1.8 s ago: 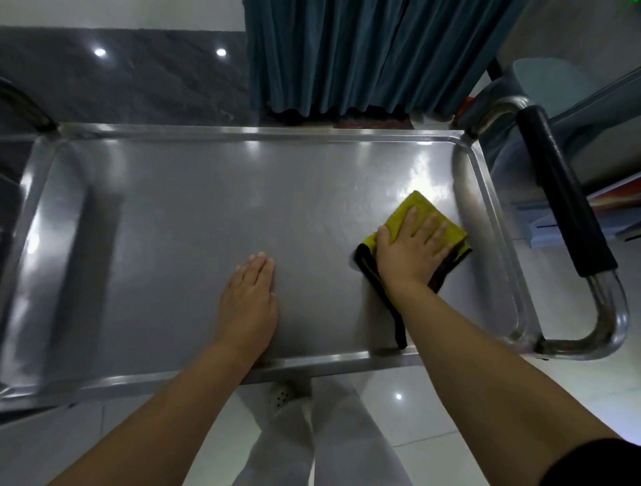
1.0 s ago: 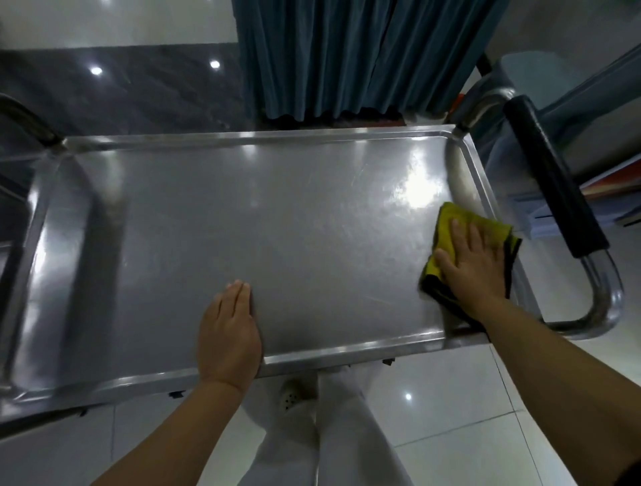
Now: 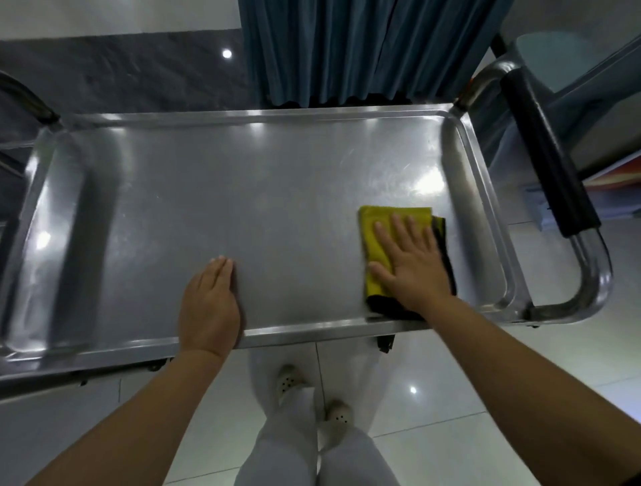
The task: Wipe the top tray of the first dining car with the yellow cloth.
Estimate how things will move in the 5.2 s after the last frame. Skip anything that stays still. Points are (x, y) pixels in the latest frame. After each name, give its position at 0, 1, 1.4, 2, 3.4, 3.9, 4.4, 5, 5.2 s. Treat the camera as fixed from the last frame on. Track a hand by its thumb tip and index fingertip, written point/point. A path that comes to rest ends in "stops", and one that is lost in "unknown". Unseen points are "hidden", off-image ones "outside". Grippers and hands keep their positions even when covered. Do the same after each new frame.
yellow cloth with black trim: (406, 259) (321, 309) (489, 304) (211, 329) (95, 279) (273, 175) (426, 239) (329, 355) (315, 422)
left hand: (221, 287)/(221, 266) (210, 288)/(210, 267) (209, 293)/(211, 275) (29, 387)/(53, 361) (1, 322)/outside (166, 230)/(155, 214) (244, 259)/(235, 240) (234, 440)/(225, 397) (269, 446)/(266, 407)
right hand: (371, 263)/(380, 222) (309, 352)/(289, 309) (462, 343)/(463, 291) (191, 371)/(181, 324) (46, 295)/(52, 245) (243, 178)/(247, 145) (398, 230)/(421, 204) (303, 365)/(305, 325) (312, 421)/(298, 405)

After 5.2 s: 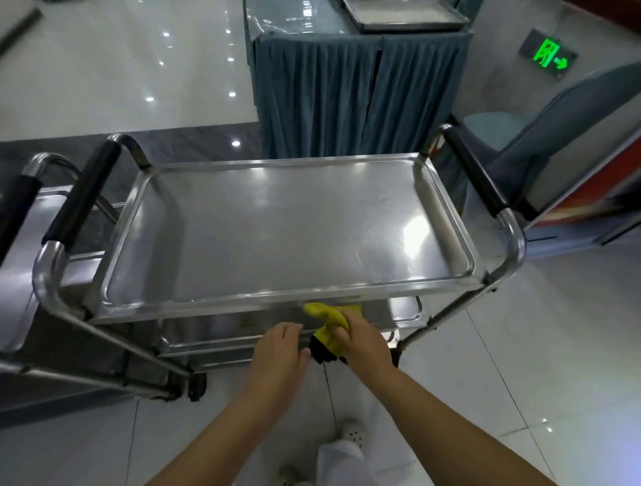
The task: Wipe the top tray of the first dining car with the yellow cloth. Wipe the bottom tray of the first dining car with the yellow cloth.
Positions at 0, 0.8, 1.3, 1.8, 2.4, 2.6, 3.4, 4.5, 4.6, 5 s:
yellow cloth with black trim: (334, 328) (422, 333) (404, 325) (396, 281) (393, 309) (388, 317) (377, 311) (351, 321) (349, 323) (330, 269)
left hand: (304, 345)/(299, 325) (375, 356)/(374, 348) (354, 318)/(346, 311) (351, 314)/(342, 299) (352, 313)/(342, 301) (352, 314)/(341, 301) (345, 315)/(343, 300) (307, 315)/(299, 304) stops
right hand: (332, 327)/(322, 317) (429, 333)/(430, 328) (390, 329)/(396, 312) (379, 279)/(387, 262) (379, 309)/(374, 291) (376, 314)/(368, 305) (362, 312)/(355, 296) (339, 329)/(324, 318) (337, 333)/(323, 325) (314, 272)/(305, 262)

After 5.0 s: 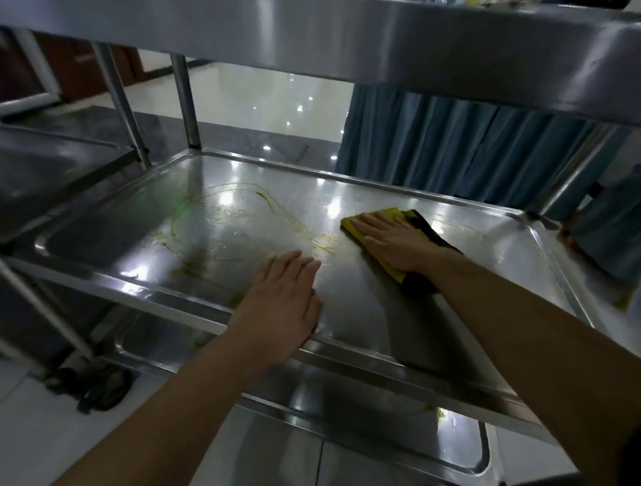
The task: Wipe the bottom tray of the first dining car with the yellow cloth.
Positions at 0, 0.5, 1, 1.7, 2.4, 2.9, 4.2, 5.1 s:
yellow cloth with black trim: (398, 245) (381, 330) (345, 239) (248, 294) (225, 266) (244, 228) (208, 211) (170, 198)
left hand: (316, 293)/(312, 269) (302, 293)/(299, 272) (156, 301)/(154, 291) (133, 301)/(126, 288) (104, 302)/(120, 287) (108, 303)/(123, 286) (35, 280)/(48, 268) (42, 282)/(47, 265)
right hand: (363, 237)/(352, 217) (333, 339)/(303, 307) (312, 230)/(305, 209) (214, 294)/(206, 268) (191, 264)/(188, 242) (216, 219)/(215, 201) (176, 199)/(181, 182) (138, 187)/(140, 173)

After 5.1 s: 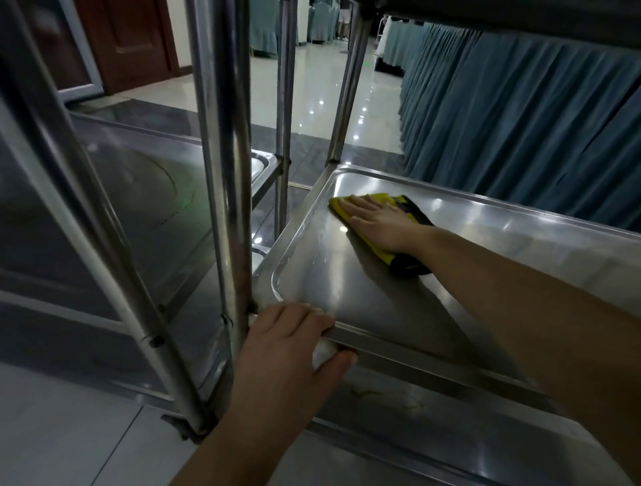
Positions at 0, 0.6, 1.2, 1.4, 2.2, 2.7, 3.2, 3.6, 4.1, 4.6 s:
yellow cloth with black trim: (383, 229) (363, 230) (319, 261) (321, 219) (318, 310) (384, 332) (416, 346) (496, 367) outside outside
left hand: (351, 350)/(333, 324) (350, 348)/(332, 316) (347, 346)/(331, 319) (348, 344)/(332, 317) (244, 406)/(249, 391) (273, 366)/(288, 337) (301, 347)/(321, 313) (453, 356)/(458, 321) outside outside
right hand: (350, 215)/(340, 197) (327, 213)/(318, 192) (265, 251)/(263, 253) (279, 204)/(285, 215) (262, 291)/(255, 246) (350, 378)/(355, 331) (372, 374)/(382, 337) (449, 385)/(466, 360) outside outside

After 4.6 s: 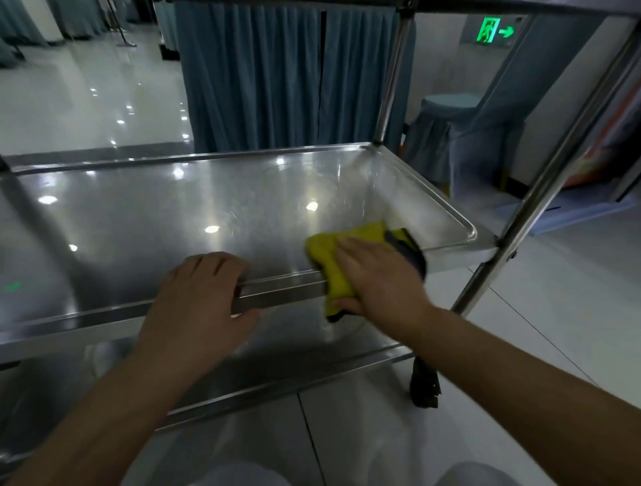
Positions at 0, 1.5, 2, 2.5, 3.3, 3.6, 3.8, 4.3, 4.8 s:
yellow cloth with black trim: (365, 266) (318, 225) (376, 206) (295, 202) (247, 198) (101, 216) (40, 235) (297, 200) (114, 237)
left hand: (257, 313)/(240, 281) (211, 218)/(214, 204) (199, 206)/(210, 205) (198, 212)/(202, 205) (131, 208)/(133, 197) outside outside outside outside
right hand: (338, 320)/(341, 265) (284, 219)/(288, 191) (340, 198)/(351, 175) (262, 199)/(264, 175) (207, 193)/(219, 170) (39, 213)/(64, 185) outside (259, 195)/(281, 174) (51, 239)/(84, 201)

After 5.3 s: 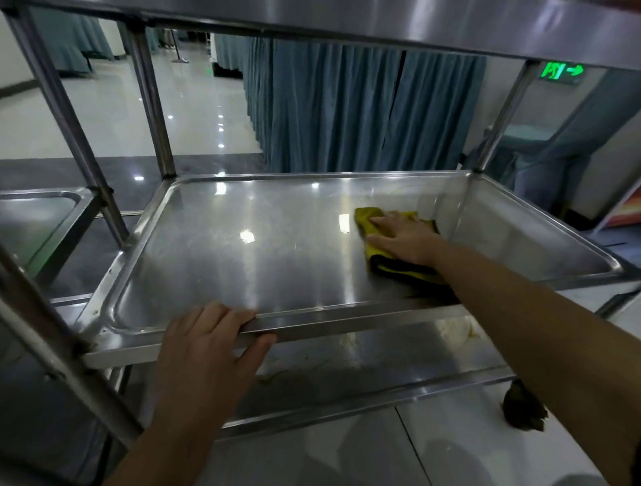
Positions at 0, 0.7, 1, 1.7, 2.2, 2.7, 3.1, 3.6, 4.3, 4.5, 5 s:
yellow cloth with black trim: (401, 245) (293, 283) (352, 285) (346, 308) (370, 304) (403, 304) (158, 338) (281, 252) (178, 236) (247, 227) (148, 278)
left hand: (269, 332)/(252, 318) (265, 335)/(228, 307) (271, 342)/(228, 304) (257, 338)/(231, 310) (245, 345)/(232, 315) (241, 344)/(229, 306) (83, 390)/(79, 352) (169, 334)/(159, 322) (159, 346)/(147, 338) (170, 349)/(161, 337) (168, 350)/(156, 335)
right hand: (368, 237)/(371, 216) (257, 282)/(249, 252) (319, 278)/(306, 249) (319, 305)/(307, 271) (364, 339)/(357, 295) (389, 326)/(393, 288) (132, 363)/(105, 311) (252, 252)/(239, 225) (139, 241)/(133, 211) (210, 226)/(208, 201) (95, 294)/(68, 269)

